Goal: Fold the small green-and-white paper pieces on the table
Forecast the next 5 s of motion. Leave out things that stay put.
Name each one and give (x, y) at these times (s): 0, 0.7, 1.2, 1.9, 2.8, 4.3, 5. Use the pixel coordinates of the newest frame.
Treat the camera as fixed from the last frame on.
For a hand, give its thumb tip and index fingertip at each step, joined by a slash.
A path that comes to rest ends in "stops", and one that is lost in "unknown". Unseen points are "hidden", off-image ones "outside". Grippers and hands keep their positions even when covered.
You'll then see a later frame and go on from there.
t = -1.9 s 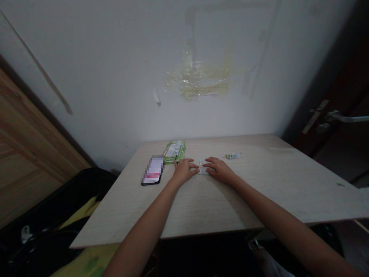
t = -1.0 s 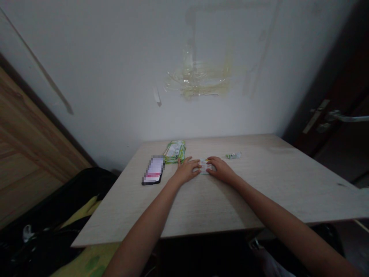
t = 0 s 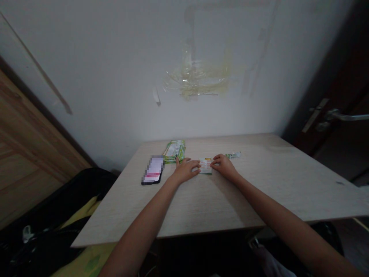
right hand: (211, 165)/(211, 165) (212, 165)/(211, 160) (212, 165)/(211, 159) (212, 164)/(210, 161) (215, 173)/(211, 163) (213, 160)/(212, 160) (213, 160)/(211, 158)

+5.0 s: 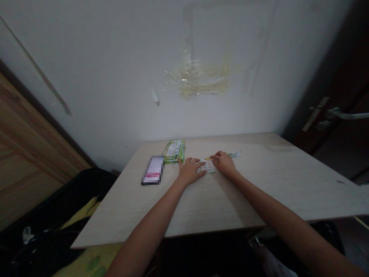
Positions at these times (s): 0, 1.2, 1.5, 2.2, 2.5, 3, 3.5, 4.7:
right hand: (213, 160)/(211, 158) (215, 171)/(211, 162) (215, 173)/(211, 162) (215, 166)/(213, 166) (214, 163)/(212, 163) (214, 160)/(210, 159) (213, 162)/(210, 159) (215, 173)/(210, 161)

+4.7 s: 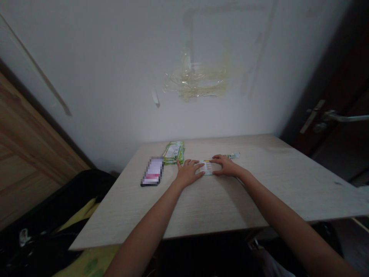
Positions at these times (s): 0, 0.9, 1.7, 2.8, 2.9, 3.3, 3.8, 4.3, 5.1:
right hand: (214, 174)/(210, 162) (214, 169)/(213, 170) (213, 162)/(210, 161) (212, 165)/(210, 162) (212, 166)/(210, 162) (213, 171)/(211, 162) (214, 175)/(210, 162) (213, 167)/(212, 168) (212, 163)/(210, 160)

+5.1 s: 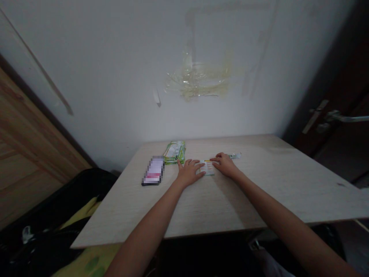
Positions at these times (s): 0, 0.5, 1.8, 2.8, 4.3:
right hand: (213, 163)/(211, 160) (211, 170)/(207, 167) (208, 174)/(206, 171) (218, 164)/(214, 161) (212, 176)/(207, 169)

